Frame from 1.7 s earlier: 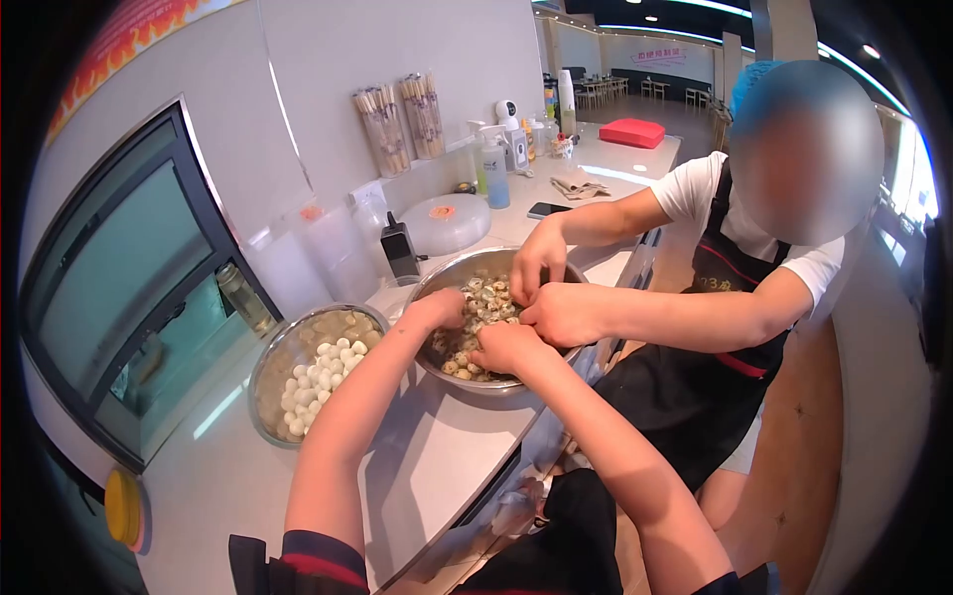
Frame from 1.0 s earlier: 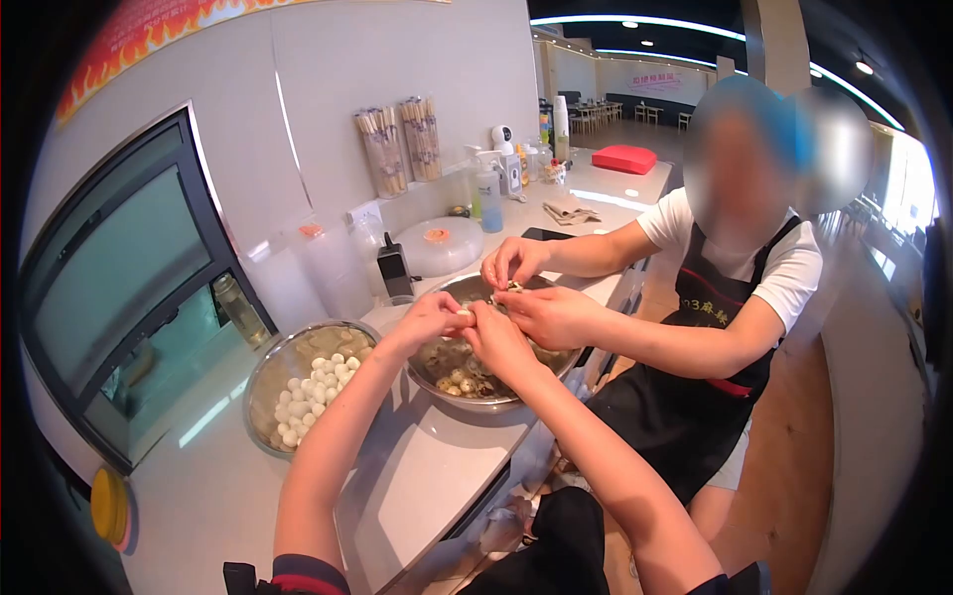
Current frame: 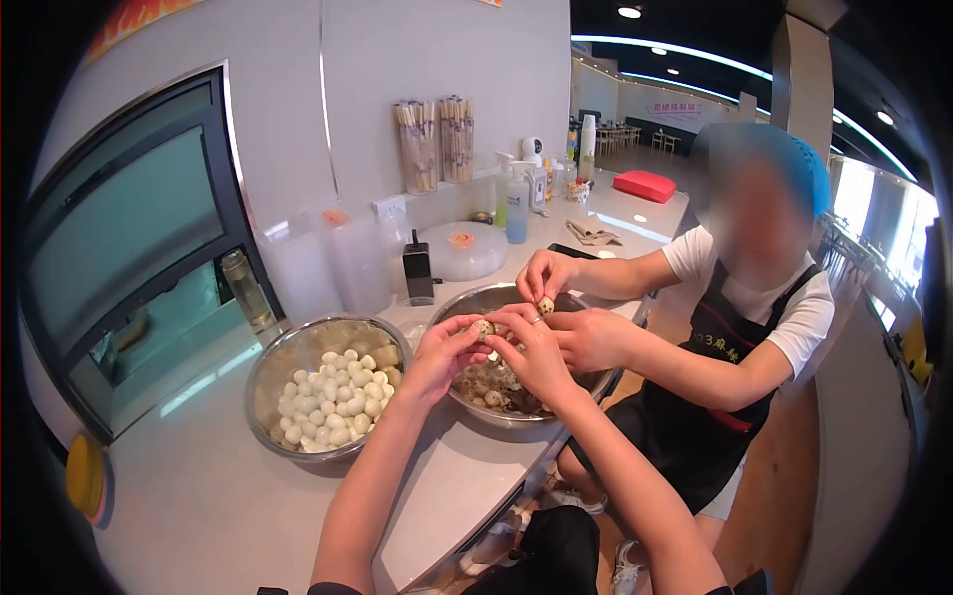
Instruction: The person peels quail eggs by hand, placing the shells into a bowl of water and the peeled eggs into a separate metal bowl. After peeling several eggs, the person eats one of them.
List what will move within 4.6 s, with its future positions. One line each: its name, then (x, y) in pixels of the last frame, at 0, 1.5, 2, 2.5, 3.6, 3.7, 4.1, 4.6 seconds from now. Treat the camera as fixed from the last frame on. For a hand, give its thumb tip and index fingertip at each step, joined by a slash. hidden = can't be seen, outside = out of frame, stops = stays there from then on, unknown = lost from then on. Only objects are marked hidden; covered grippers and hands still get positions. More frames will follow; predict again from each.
right hand: (490, 339)/(491, 322) (503, 331)/(504, 327) (510, 324)/(513, 323) (494, 343)/(502, 334) (495, 335)/(499, 330) (498, 336)/(501, 328) (502, 331)/(506, 327) (487, 342)/(485, 328)

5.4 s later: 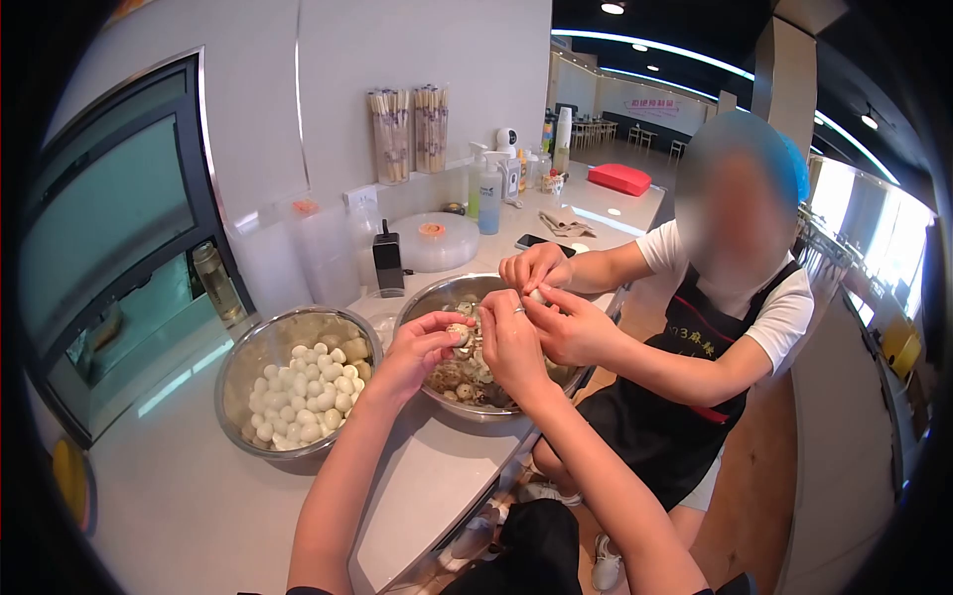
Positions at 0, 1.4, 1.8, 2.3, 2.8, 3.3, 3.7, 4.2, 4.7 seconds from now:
quail egg: (457, 335) (466, 325) (466, 336) (459, 330) (461, 334) (453, 328) (393, 278) (473, 324) hidden
left hand: (457, 332)/(462, 318) (460, 326)/(468, 317) (460, 326)/(469, 319) (456, 322)/(467, 313) (459, 325)/(468, 318) (450, 318)/(459, 308) (377, 269)/(390, 259) (471, 316)/(479, 308) (455, 307)/(466, 311)
right hand: (481, 313)/(488, 310) (481, 311)/(485, 310) (475, 318)/(480, 315) (482, 314)/(488, 310) (469, 323)/(474, 320) (472, 324)/(474, 314) (446, 321)/(449, 321) (480, 311)/(475, 307) (466, 320)/(466, 313)

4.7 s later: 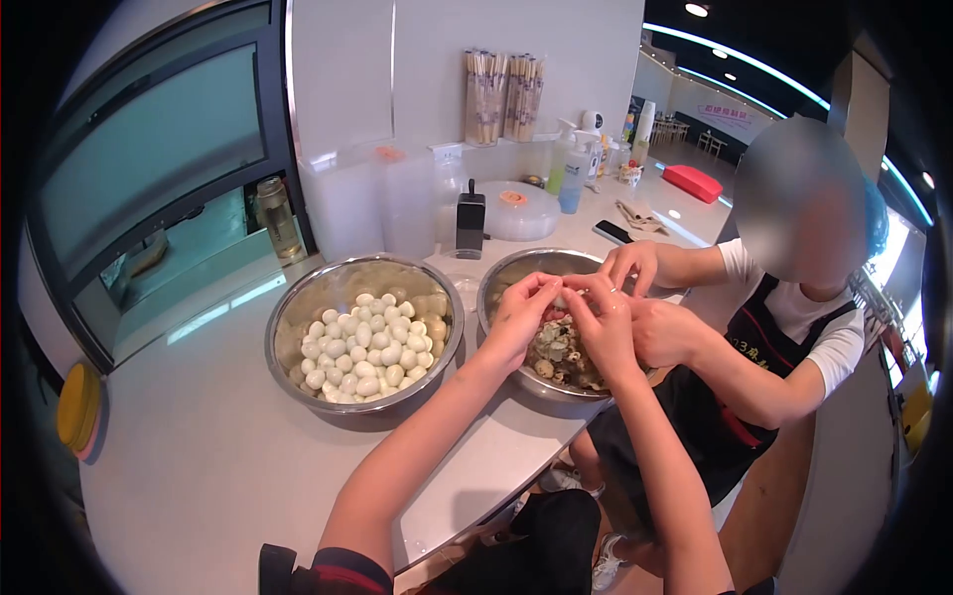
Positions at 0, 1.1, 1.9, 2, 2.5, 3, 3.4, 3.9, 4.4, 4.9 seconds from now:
quail egg: hidden (561, 297) hidden hidden hidden hidden hidden hidden hidden (448, 274)
left hand: (556, 278)/(565, 285) (560, 282)/(561, 278) (533, 331)/(517, 319) (537, 335)/(527, 322) (543, 344)/(524, 339) (512, 335)/(511, 324) (510, 335)/(502, 322) (518, 326)/(516, 315) (534, 255)/(523, 269) (462, 281)/(459, 273)
right hand: (568, 293)/(568, 286) (574, 290)/(578, 291) (569, 304)/(582, 298) (571, 304)/(582, 300) (554, 340)/(554, 340) (549, 351)/(546, 345) (636, 345)/(640, 336) (588, 361)/(588, 352) (529, 360)/(541, 357) (545, 341)/(555, 353)

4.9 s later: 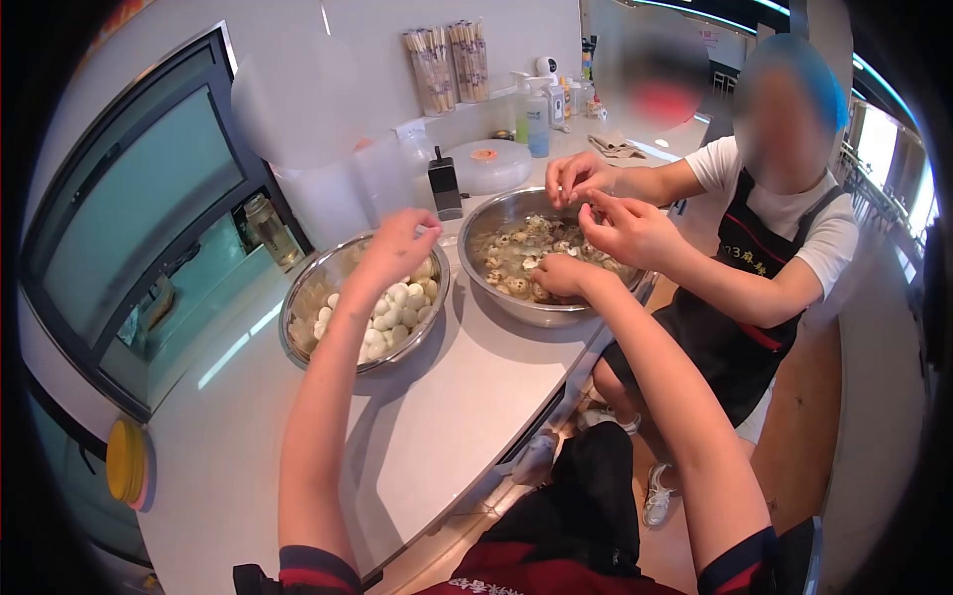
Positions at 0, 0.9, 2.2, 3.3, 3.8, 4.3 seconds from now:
left hand: (434, 233)/(432, 228) (526, 249)/(523, 253) (532, 245)/(533, 253) (533, 234)/(540, 238) stops
right hand: (530, 275)/(544, 284) (535, 277)/(537, 258) (543, 245)/(547, 245) (548, 253)/(553, 246) (541, 251)/(543, 242) (534, 252)/(542, 241)

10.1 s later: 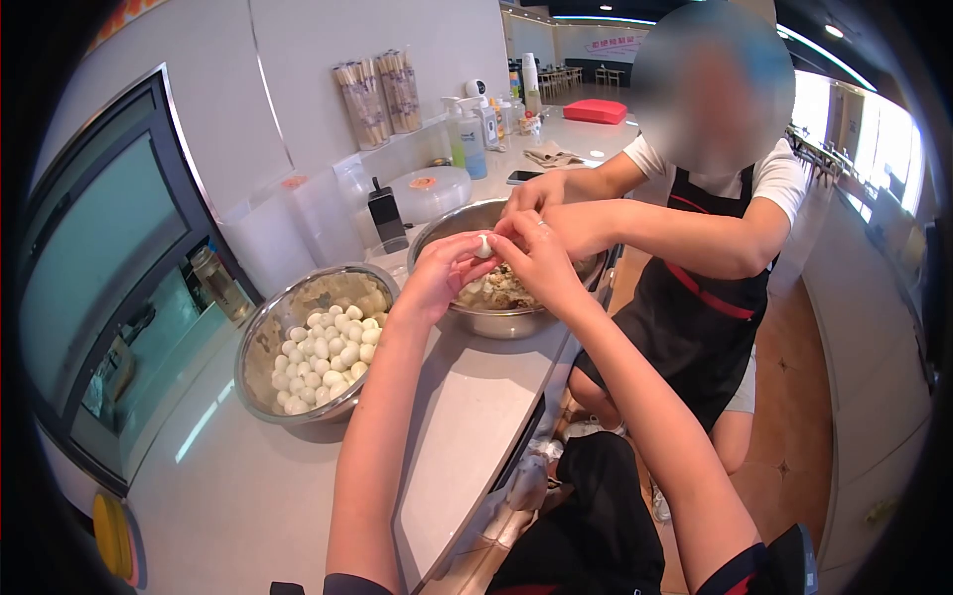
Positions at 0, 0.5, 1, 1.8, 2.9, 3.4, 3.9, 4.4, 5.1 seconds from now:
quail egg: (484, 245) (493, 254) (494, 251) (500, 260) (498, 252) (491, 250) (497, 250) (491, 248) (490, 242)
left hand: (478, 236)/(493, 235) (490, 243)/(495, 245) (490, 247)/(501, 238) (501, 247)/(506, 250) (499, 242)/(503, 242) (488, 235)/(498, 234) stops
right hand: (495, 240)/(500, 237) (503, 241)/(509, 241) (518, 229)/(524, 229) (521, 227)/(526, 228) (514, 238)/(515, 238) (509, 238)/(511, 236) (515, 231)/(516, 227) (524, 226)/(526, 229) (512, 231)/(516, 234)

